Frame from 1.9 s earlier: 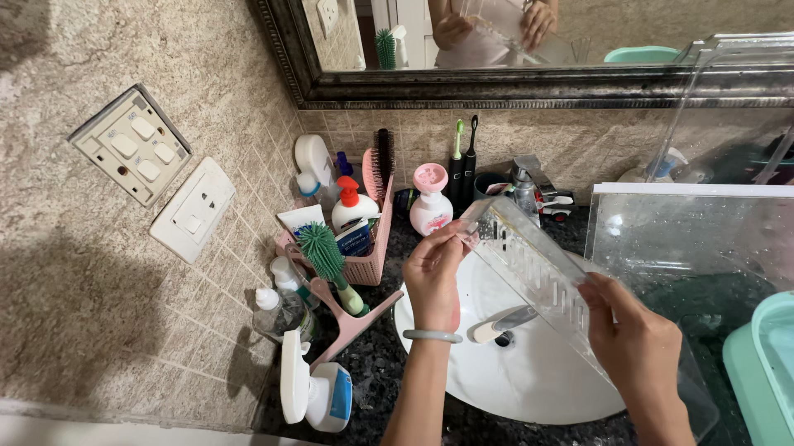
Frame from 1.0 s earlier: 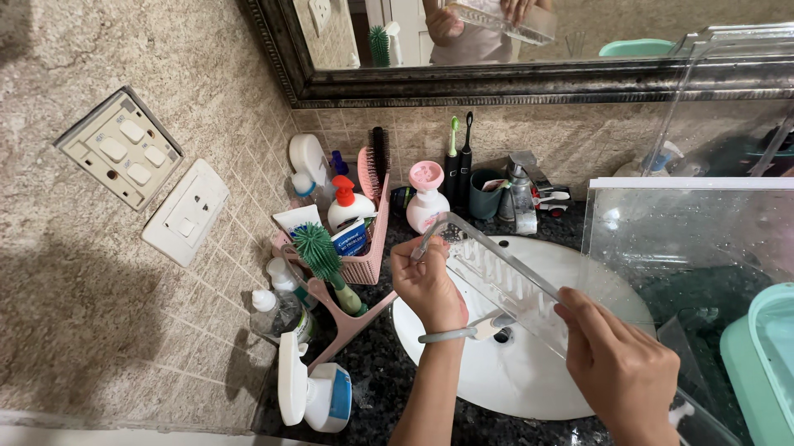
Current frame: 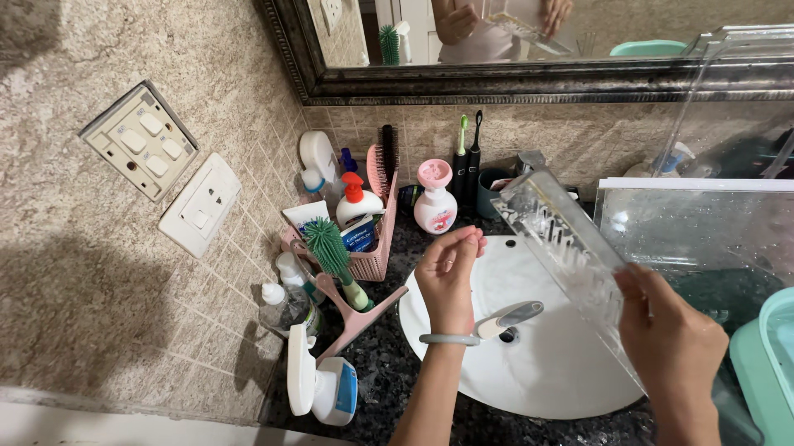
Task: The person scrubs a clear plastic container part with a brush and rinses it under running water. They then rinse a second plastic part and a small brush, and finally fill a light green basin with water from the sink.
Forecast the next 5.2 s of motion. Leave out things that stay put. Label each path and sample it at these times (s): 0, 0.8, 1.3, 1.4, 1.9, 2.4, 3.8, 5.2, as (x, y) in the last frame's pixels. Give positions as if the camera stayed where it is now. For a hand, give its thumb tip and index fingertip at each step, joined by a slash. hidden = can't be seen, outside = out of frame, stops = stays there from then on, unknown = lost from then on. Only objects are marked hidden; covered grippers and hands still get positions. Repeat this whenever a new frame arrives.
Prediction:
clear plastic slotted tray: (605, 291) (620, 293) (620, 294) (621, 294) (624, 294) (624, 293) (612, 298) (603, 289)
left hand: (472, 238)/(472, 231) (517, 255)/(507, 247) (502, 257)/(505, 255) (502, 258)/(507, 255) (502, 249)/(522, 246) (521, 308)/(518, 267) (488, 288)/(484, 281) (462, 301)/(462, 291)
right hand: (628, 280)/(630, 274) (641, 284)/(646, 279) (640, 284)/(648, 279) (641, 284)/(648, 280) (641, 282)/(647, 281) (642, 281)/(645, 282) (629, 287)/(630, 278) (615, 277)/(622, 272)

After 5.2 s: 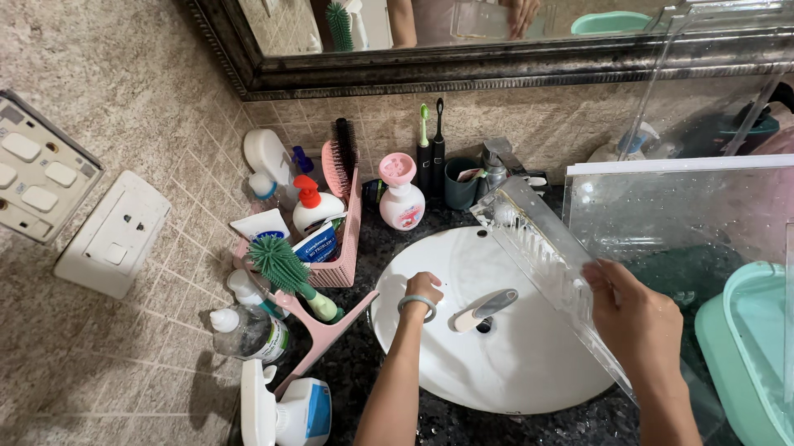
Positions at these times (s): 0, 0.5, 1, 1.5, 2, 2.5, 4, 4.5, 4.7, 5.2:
clear plastic slotted tray: (578, 285) (593, 299) (578, 276) (517, 245) (548, 254) (565, 236) (567, 291) (564, 292) (564, 292) (559, 287)
left hand: (438, 296)/(438, 286) (436, 225)/(475, 213) (442, 181)/(436, 164) (396, 218)/(473, 177) (477, 251)/(521, 207) (486, 224)/(546, 219) (519, 201)/(558, 208) (528, 190)/(550, 156) (524, 191)/(560, 202) (521, 186)/(555, 166)
right hand: (589, 273)/(595, 266) (584, 278)/(586, 269) (567, 246)/(608, 220) (535, 274)/(526, 249) (531, 278)/(523, 228) (528, 240)/(519, 199) (558, 216)/(554, 175) (568, 209)/(559, 166) (568, 185)/(560, 167) (561, 190)/(554, 159)

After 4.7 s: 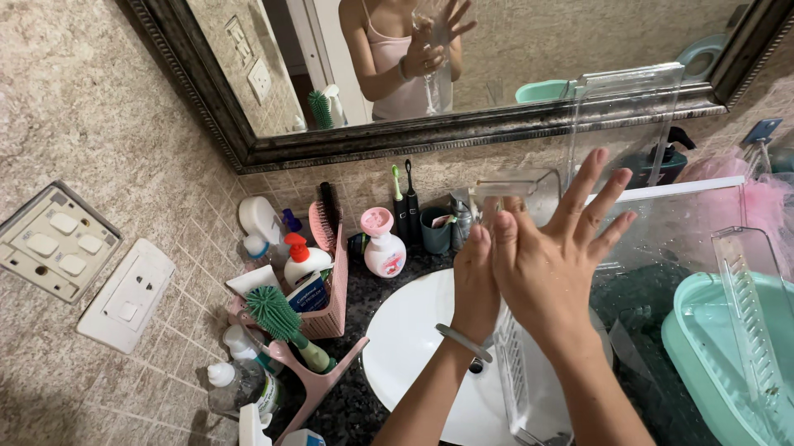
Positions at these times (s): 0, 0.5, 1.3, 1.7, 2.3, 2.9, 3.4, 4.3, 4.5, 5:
clear plastic slotted tray: (521, 307) (515, 303) (522, 302) (498, 286) (498, 298) (502, 301) (503, 300) (508, 304) stops
left hand: (477, 226)/(511, 233) (471, 222)/(499, 204) (484, 219)/(513, 233) (488, 204)/(486, 170) (485, 203)/(495, 182) (485, 207)/(495, 189) (485, 204)/(494, 184) (461, 192)/(472, 169) (472, 205)/(487, 183) (464, 207)/(482, 183)
right hand: (503, 216)/(500, 204) (500, 221)/(495, 198) (509, 225)/(501, 198) (498, 260)/(495, 240) (529, 267)/(492, 218) (537, 251)/(500, 203) (528, 228)/(504, 191) (495, 243)/(490, 203) (495, 221)/(489, 180) (482, 224)/(483, 172)

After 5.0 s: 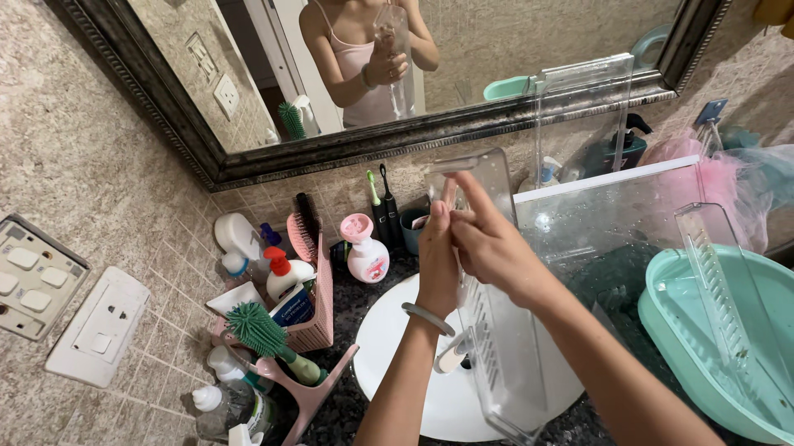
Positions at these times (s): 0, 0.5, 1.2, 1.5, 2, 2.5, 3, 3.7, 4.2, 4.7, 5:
clear plastic slotted tray: (494, 300) (494, 300) (503, 301) (503, 305) (498, 309) (486, 299) (489, 304) (484, 306) (473, 305) (477, 307) (484, 309)
left hand: (438, 207)/(454, 183) (435, 208)/(458, 184) (433, 209)/(473, 196) (438, 210)/(481, 209) (434, 221)/(463, 192) (417, 212)/(441, 188) (414, 220)/(453, 221) (409, 222)/(458, 236) (398, 228)/(420, 201) (406, 232)/(450, 231) (424, 235)/(445, 211)
right hand: (456, 222)/(454, 172) (454, 213)/(462, 158) (449, 222)/(439, 180) (458, 221)/(453, 180) (456, 213)/(459, 181) (486, 226)/(482, 236) (513, 224)/(500, 231) (521, 229)/(490, 234) (536, 249)/(529, 235) (526, 244)/(527, 239) (473, 226)/(463, 204)

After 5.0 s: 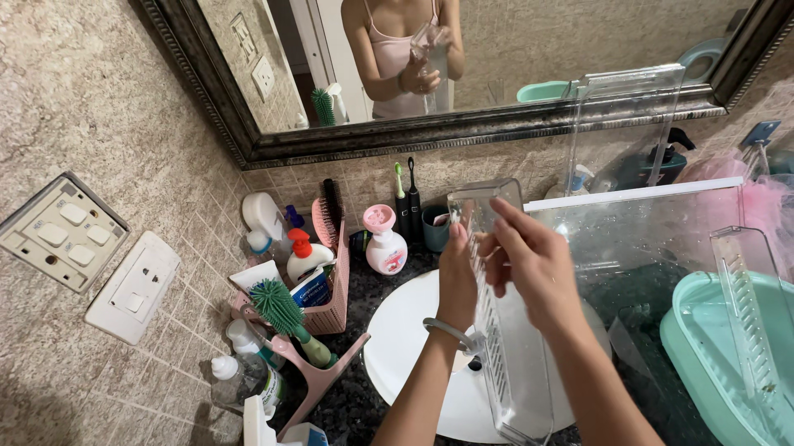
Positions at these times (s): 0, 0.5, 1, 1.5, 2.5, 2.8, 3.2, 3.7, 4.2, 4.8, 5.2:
clear plastic slotted tray: (506, 310) (508, 317) (511, 318) (498, 315) (497, 315) (496, 315) (488, 310) (489, 307) (495, 308) (499, 313) (505, 310)
left hand: (452, 230)/(474, 208) (471, 223)/(496, 244) (463, 227)/(501, 229) (430, 224)/(449, 202) (424, 228)/(445, 206) (423, 228)/(443, 207) (416, 228)/(456, 235) (426, 227)/(444, 204) (434, 228)/(461, 210) (441, 218)/(491, 228) (445, 222)/(491, 198)
right hand: (503, 225)/(495, 202) (496, 212)/(487, 230) (482, 222)/(476, 204) (569, 216)/(536, 235) (545, 233)/(526, 233) (552, 227)/(518, 231) (554, 255)/(552, 267) (543, 272)/(559, 260) (466, 232)/(461, 200) (459, 230)/(460, 197) (465, 232)/(482, 186)

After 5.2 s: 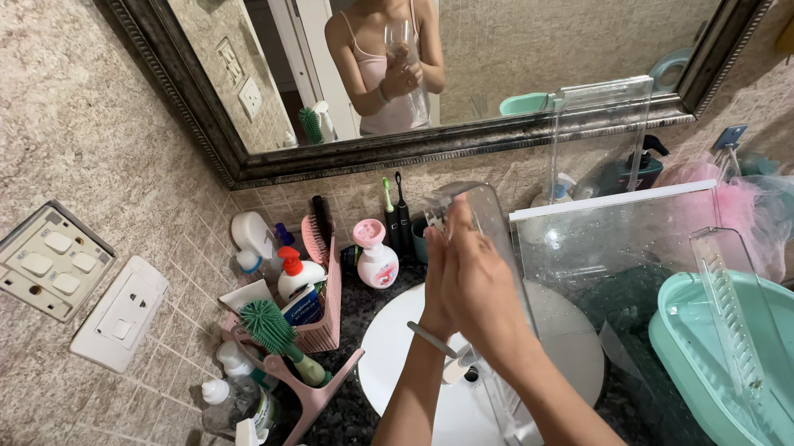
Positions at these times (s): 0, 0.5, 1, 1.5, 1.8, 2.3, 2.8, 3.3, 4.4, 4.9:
clear plastic slotted tray: (494, 320) (500, 316) (499, 316) (502, 319) (500, 317) (503, 314) (495, 318) (491, 325) (464, 321) (485, 328)
left hand: (431, 234)/(475, 209) (433, 226)/(482, 209) (438, 228)/(480, 235) (440, 228)/(484, 226) (447, 225)/(493, 222) (435, 221)/(495, 229) (428, 222)/(470, 198) (430, 228)/(484, 247) (398, 235)/(421, 208) (428, 244)/(454, 220)
right hand: (451, 244)/(465, 199) (459, 238)/(462, 202) (457, 237)/(459, 200) (460, 232)/(460, 202) (458, 240)/(464, 195) (457, 236)/(474, 185) (457, 235)/(471, 191) (455, 240)/(461, 207) (522, 245)/(512, 262) (470, 244)/(472, 247)

